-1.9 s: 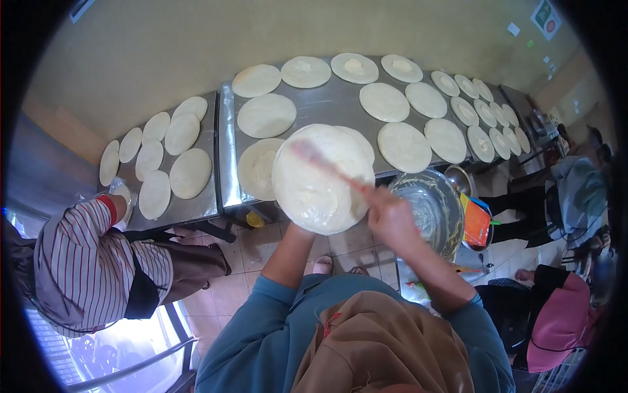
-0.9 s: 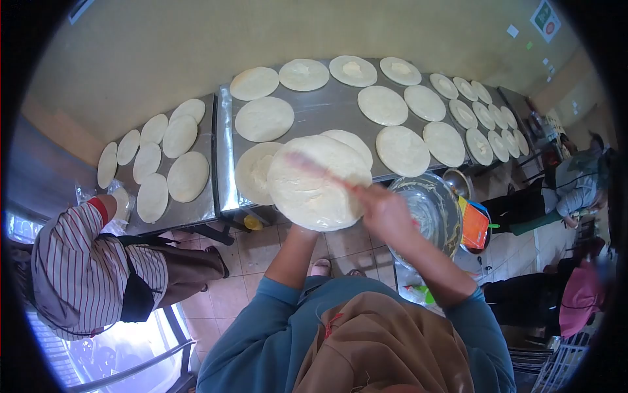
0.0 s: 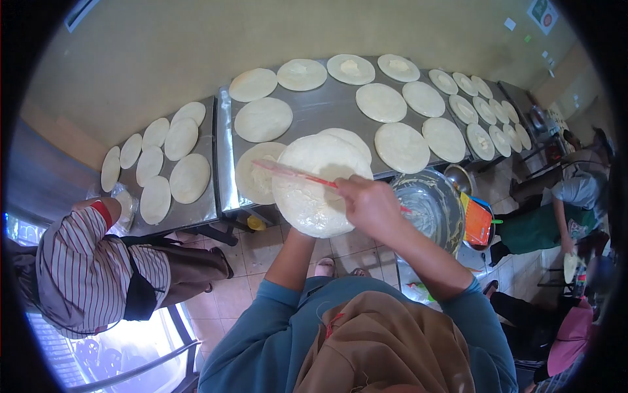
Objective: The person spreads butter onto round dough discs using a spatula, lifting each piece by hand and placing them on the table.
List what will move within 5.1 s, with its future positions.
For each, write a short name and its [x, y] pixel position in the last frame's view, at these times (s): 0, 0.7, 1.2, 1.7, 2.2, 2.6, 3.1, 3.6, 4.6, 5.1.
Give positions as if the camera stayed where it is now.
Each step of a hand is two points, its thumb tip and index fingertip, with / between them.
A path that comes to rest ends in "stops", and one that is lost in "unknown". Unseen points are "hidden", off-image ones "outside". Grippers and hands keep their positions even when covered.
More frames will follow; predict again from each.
red spatula: [322, 182] [319, 195] [361, 185] [407, 148] [365, 105] [346, 132] [344, 128] [352, 131] [371, 106] [356, 131]
right hand: [351, 190]/[343, 179] [350, 205]/[341, 193] [392, 198]/[384, 186] [420, 172]/[419, 168] [382, 120]/[382, 119] [358, 141]/[356, 137] [359, 135]/[355, 129] [370, 138]/[365, 134] [382, 118]/[380, 116] [367, 142]/[365, 138]

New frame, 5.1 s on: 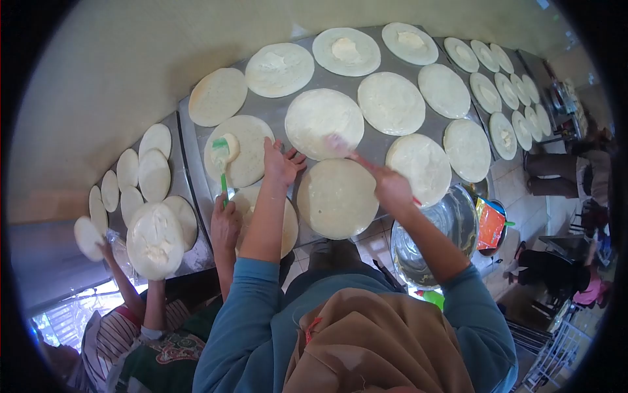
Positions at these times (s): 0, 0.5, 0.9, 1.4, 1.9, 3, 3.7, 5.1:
red spatula: [363, 163] [322, 124] [336, 141] [337, 158] [307, 57] [350, 148] [328, 128] [380, 139]
left hand: [266, 136]/[278, 141] [263, 140]/[278, 146] [261, 146]/[276, 150] [262, 149]/[276, 151] [270, 145]/[285, 148] [270, 144]/[281, 147] [268, 147]/[278, 149] [278, 145]/[288, 150]
right hand: [379, 179]/[376, 172] [339, 134]/[339, 131] [357, 147]/[353, 144] [364, 156]/[360, 155] [320, 68]/[318, 64] [374, 163]/[367, 153] [350, 144]/[347, 140] [401, 140]/[390, 134]

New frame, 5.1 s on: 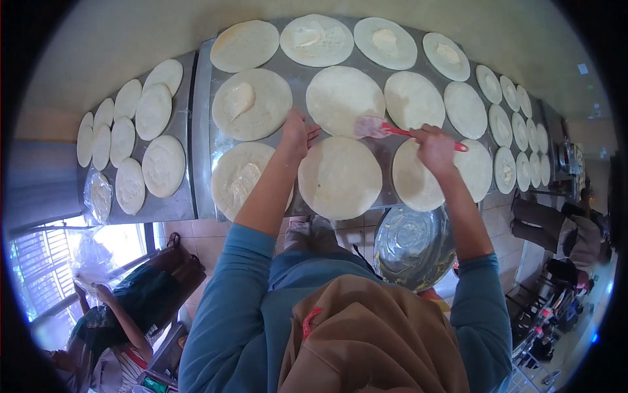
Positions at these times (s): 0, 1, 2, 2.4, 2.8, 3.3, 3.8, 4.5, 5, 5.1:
red spatula: [400, 132] [403, 131] [378, 151] [352, 101] [346, 91] [344, 109] [370, 140] [283, 231] [296, 226] [297, 229]
left hand: [297, 108]/[302, 118] [294, 106]/[301, 115] [297, 103]/[303, 113] [298, 103]/[300, 115] [292, 106]/[295, 116] [256, 123]/[275, 120] [171, 156]/[184, 150] [211, 217]/[232, 216] [205, 204]/[227, 194] [210, 196]/[234, 182]
right hand: [421, 139]/[411, 130] [426, 138]/[417, 130] [397, 167]/[395, 158] [361, 122]/[358, 115] [360, 109]/[356, 100] [360, 122]/[354, 117] [383, 149]/[381, 145] [306, 234]/[299, 224] [320, 239]/[315, 231] [324, 239]/[319, 231]

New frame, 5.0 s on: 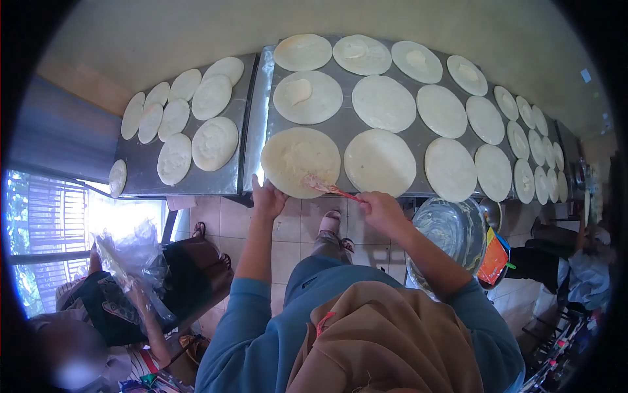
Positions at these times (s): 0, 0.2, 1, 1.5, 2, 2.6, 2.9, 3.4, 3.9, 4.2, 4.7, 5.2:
red spatula: [341, 194] [344, 193] [327, 100] [332, 119] [323, 97] [329, 140] [387, 148] [409, 223] [465, 234] [460, 250] [450, 248] [439, 300]
round dough disc with browned patch: [300, 162] [297, 163] hidden hidden hidden hidden hidden hidden hidden hidden [422, 183] [390, 183]
left hand: [254, 173]/[277, 168] [263, 164]/[287, 155] unknown
right hand: [362, 207]/[359, 200] [368, 204]/[363, 198] [341, 109]/[336, 105] [349, 128]/[343, 118] [348, 115]/[342, 114] [365, 160]/[355, 145] [407, 182]/[402, 165] [432, 257]/[433, 241] [460, 272]/[463, 260] [459, 282]/[461, 273] [453, 277]/[450, 271] [439, 313]/[439, 308]

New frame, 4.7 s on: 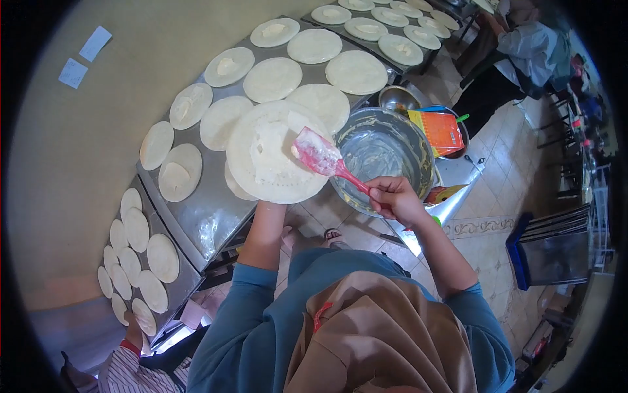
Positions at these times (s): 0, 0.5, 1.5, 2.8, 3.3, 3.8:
red spatula: [342, 172] [415, 209] [328, 147] [314, 195] [338, 142] [331, 155]
round dough disc with browned patch: [279, 151] [266, 174] hidden hidden hidden hidden
left hand: [255, 148]/[269, 125] [259, 168]/[279, 156] unknown
right hand: [373, 190]/[365, 188] [426, 219]/[422, 216] [356, 181]/[346, 166] [359, 208]/[345, 191] [368, 179]/[356, 160] [366, 184]/[357, 167]

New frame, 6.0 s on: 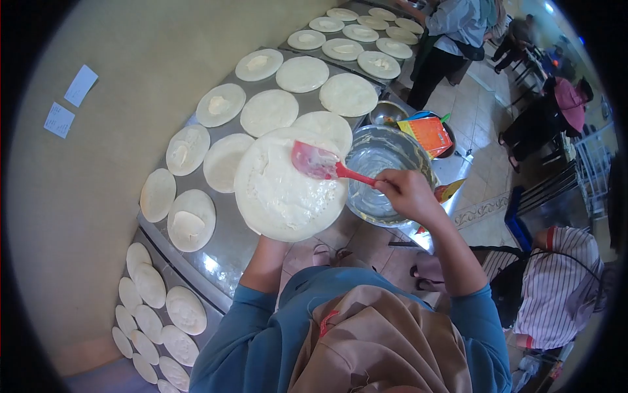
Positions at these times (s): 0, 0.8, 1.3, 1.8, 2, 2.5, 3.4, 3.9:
red spatula: [345, 172] [300, 209] [267, 177] [277, 177] [274, 197] [282, 162] [285, 217] [265, 185]
round dough disc with browned patch: hidden hidden hidden [265, 189] [268, 184] [273, 182] [249, 172] [204, 192]
right hand: [385, 184]/[382, 179] [347, 208]/[325, 201] [292, 198]/[281, 189] [313, 194]/[298, 181] [312, 208]/[297, 197] [316, 178]/[308, 171] [325, 220]/[314, 212] [309, 195]/[292, 186]

